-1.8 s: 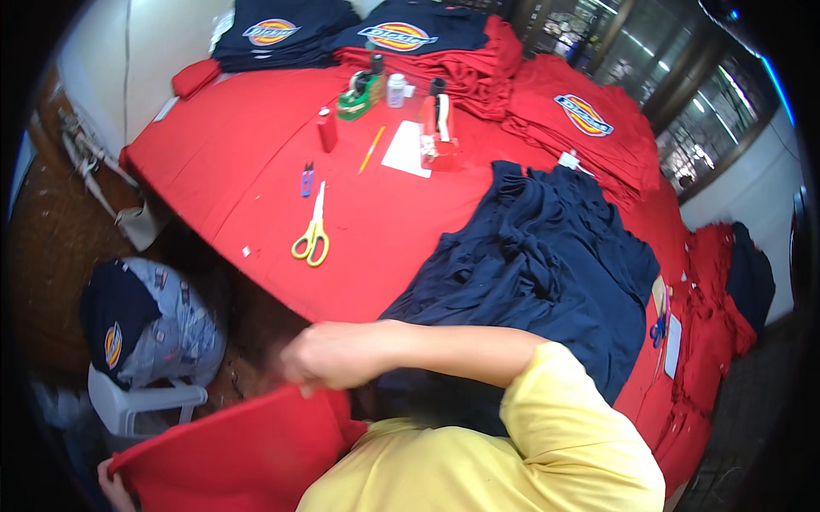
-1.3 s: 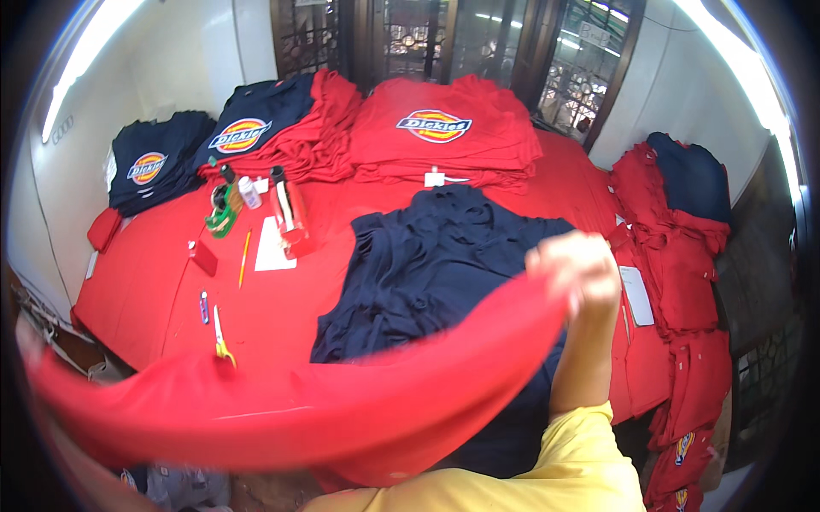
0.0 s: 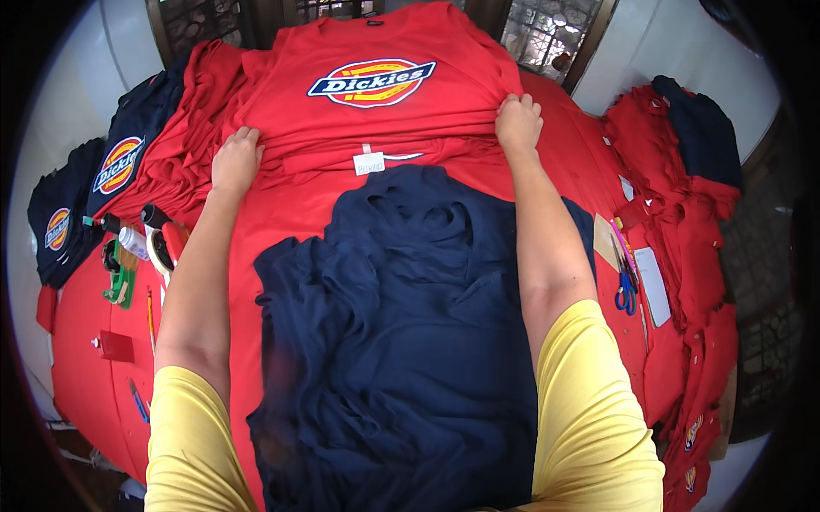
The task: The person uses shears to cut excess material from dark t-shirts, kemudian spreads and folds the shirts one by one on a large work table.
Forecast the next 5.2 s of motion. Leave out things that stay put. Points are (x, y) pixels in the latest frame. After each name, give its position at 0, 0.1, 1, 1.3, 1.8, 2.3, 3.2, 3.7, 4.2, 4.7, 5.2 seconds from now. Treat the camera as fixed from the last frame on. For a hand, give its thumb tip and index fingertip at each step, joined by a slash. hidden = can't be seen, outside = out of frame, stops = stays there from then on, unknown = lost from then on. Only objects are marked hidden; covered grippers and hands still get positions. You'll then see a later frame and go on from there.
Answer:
navy sleeveless shirt: (404, 352) (404, 352) (404, 352) (404, 352) (438, 458) (452, 426) (436, 458) hidden hidden hidden outside
left hand: (259, 147)/(257, 135) (257, 154)/(254, 135) (343, 347)/(356, 309) (366, 423)/(346, 379) outside (336, 471)/(296, 444) (219, 453)/(220, 426) unknown
right hand: (501, 106)/(508, 102) (503, 108)/(509, 106) (581, 417)/(592, 399) (536, 411)/(541, 394) (531, 319)/(527, 308) (597, 279)/(594, 257) (572, 454)/(576, 433) unknown

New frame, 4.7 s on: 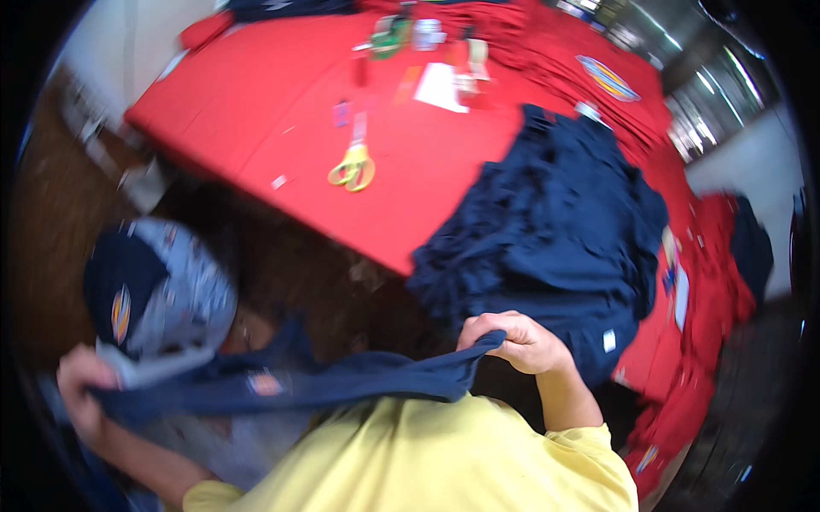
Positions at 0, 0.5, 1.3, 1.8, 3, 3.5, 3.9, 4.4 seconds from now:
navy sleeveless shirt: (301, 381) (624, 230) (541, 249) (543, 241) (563, 236) (571, 235) (581, 243) (565, 264)
left hand: (99, 375)/(105, 370) outside (562, 151)/(555, 140) (558, 109)/(553, 113) (585, 141)/(582, 124) (591, 129)/(601, 141) (641, 231)/(637, 223) (620, 315)/(615, 274)
right hand: (479, 348)/(462, 347) (764, 275)/(765, 266) (643, 219)/(641, 219) (649, 219)/(638, 219) (668, 208)/(662, 200) (656, 194)/(648, 194) (638, 254)/(637, 229) (595, 297)/(598, 274)

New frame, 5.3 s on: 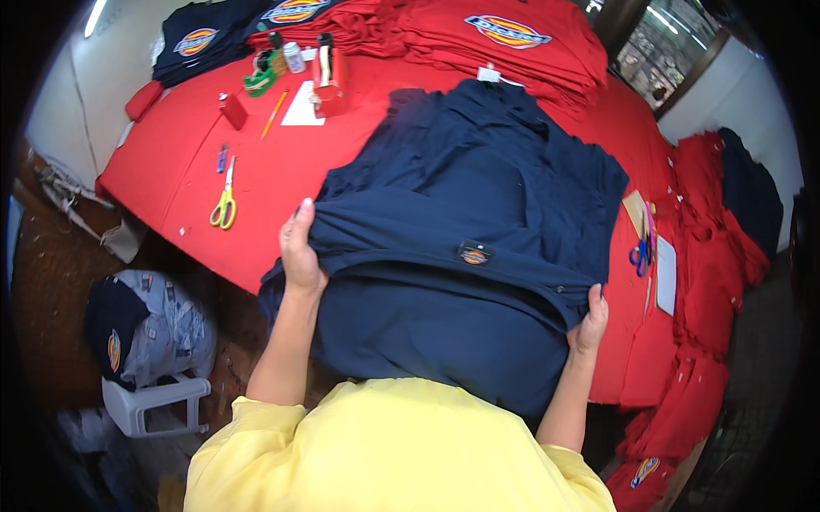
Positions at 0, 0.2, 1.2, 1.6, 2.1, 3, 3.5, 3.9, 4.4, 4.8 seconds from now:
navy sleeveless shirt: (442, 275) (445, 270) (475, 213) (469, 202) (416, 219) (453, 234) (455, 250) (453, 237) (508, 248) (494, 249)
left hand: (302, 202)/(321, 205) (305, 191)/(329, 194) (418, 69)/(428, 60) (431, 153)/(431, 149) (324, 198)/(310, 194) (366, 248)/(359, 239) (384, 285)/(379, 289) (342, 211)/(340, 209) (558, 151)/(558, 140) (533, 111)/(533, 111)
right hand: (598, 285)/(580, 274) (604, 278)/(587, 269) (556, 84)/(556, 78) (473, 44)/(479, 52) (495, 96)/(500, 110) (554, 125)/(545, 123) (556, 149)/(544, 145) (574, 128)/(553, 111) (574, 302)/(581, 294) (543, 314)/(550, 310)

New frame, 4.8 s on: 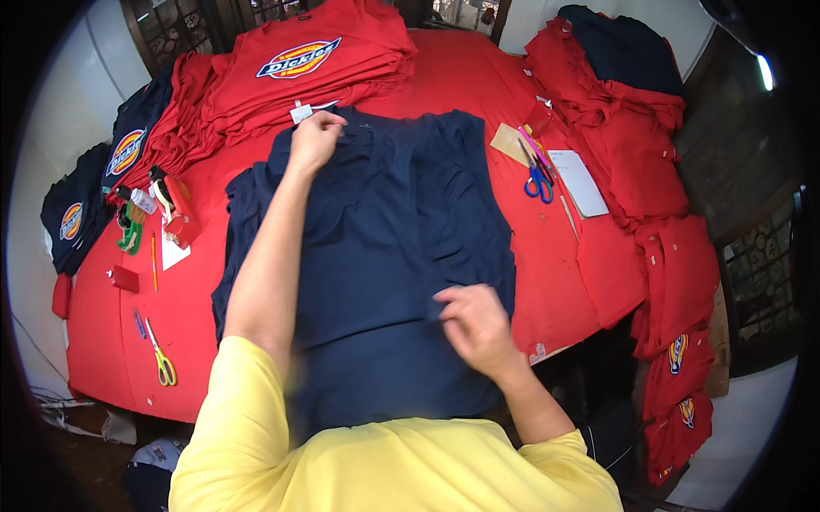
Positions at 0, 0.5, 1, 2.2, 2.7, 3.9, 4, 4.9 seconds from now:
navy sleeveless shirt: (378, 282) (379, 287) (360, 289) (313, 297) (343, 230) (299, 226) (292, 228) (323, 262)
left hand: (352, 126)/(354, 124) (322, 146)/(328, 133) (287, 164)/(309, 152) (47, 285)/(64, 256) (215, 286)/(222, 261) (196, 289)/(193, 283) (195, 295)/(192, 288) (317, 338)/(312, 318)
right hand: (452, 319)/(455, 314) (408, 353)/(404, 347) (404, 350)/(406, 347) (681, 147)/(652, 131) (504, 234)/(487, 218) (536, 197)/(529, 202) (542, 203)/(535, 207) (530, 236)/(533, 234)

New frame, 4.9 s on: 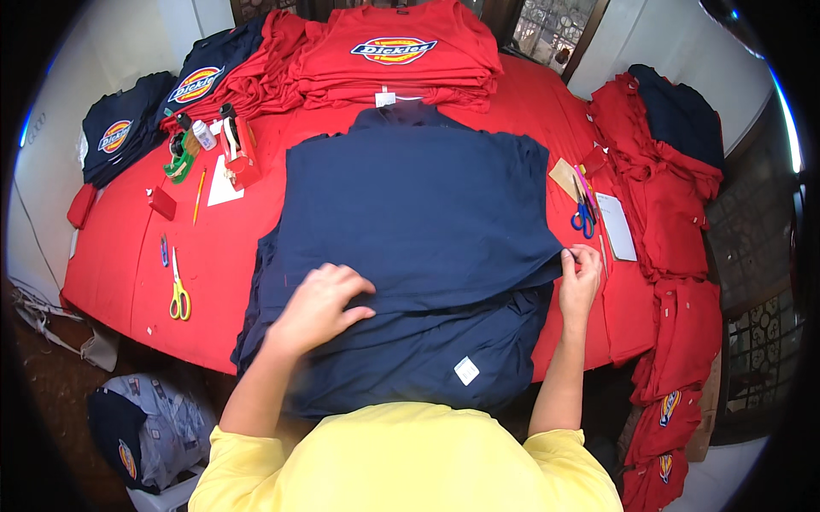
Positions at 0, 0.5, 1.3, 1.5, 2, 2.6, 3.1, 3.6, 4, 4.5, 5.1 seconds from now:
navy sleeveless shirt: (410, 224) (400, 220) (428, 227) (405, 230) (359, 287) (576, 196) (694, 342) (638, 264) (629, 265) stops
navy sleeveless shirt: (410, 352) (410, 352) (410, 352) (410, 352) (410, 352) (410, 352) (410, 352) (410, 352) (410, 352) (410, 352) (407, 235)
blue-handled scissors: (583, 216) (583, 216) (583, 216) (583, 216) (583, 216) (583, 216) (583, 216) (583, 216) (565, 182) (546, 169) (562, 181)
left hand: (359, 305)/(358, 285) (354, 295)/(359, 284) (397, 308)/(406, 285) (373, 282)/(379, 256) (313, 222)/(318, 187) (215, 131)/(226, 106) (547, 396)/(600, 309) (476, 336)/(495, 297) (382, 216)/(396, 194) (372, 160)/(385, 139) (344, 140)/(328, 135)
right hand: (566, 256)/(568, 254) (412, 363)/(391, 353) (427, 279)/(416, 222) (485, 236)/(476, 182) (594, 238)/(584, 155) (729, 134)/(694, 77) (754, 196)/(742, 173) (609, 215)/(619, 212) (567, 193)/(583, 190) (561, 147)/(568, 144) (489, 91)/(490, 97)

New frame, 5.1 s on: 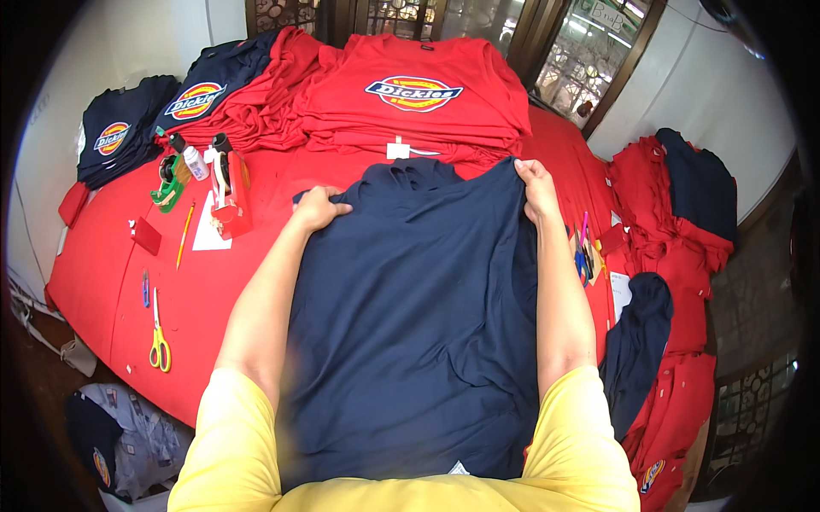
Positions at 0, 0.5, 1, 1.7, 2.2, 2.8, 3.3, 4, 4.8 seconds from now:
navy sleeveless shirt: (410, 320) (405, 306) (394, 356) (383, 377) (398, 366) (393, 385) (394, 365) (444, 352) (418, 352)
left hand: (348, 198)/(331, 186) (297, 137)/(302, 137) (264, 352)/(278, 347) (346, 367)/(338, 333) (304, 353)/(292, 341) (256, 376)/(261, 381) (250, 346)/(244, 320) (441, 245)/(442, 246) (377, 233)/(368, 187)
right hand: (518, 158)/(517, 165) (531, 161)/(528, 164) (509, 375)/(499, 372) (371, 372)/(366, 334) (510, 282)/(501, 276) (521, 355)/(523, 361) (574, 321)/(579, 286) (559, 336)/(555, 329) (562, 340)/(563, 330)

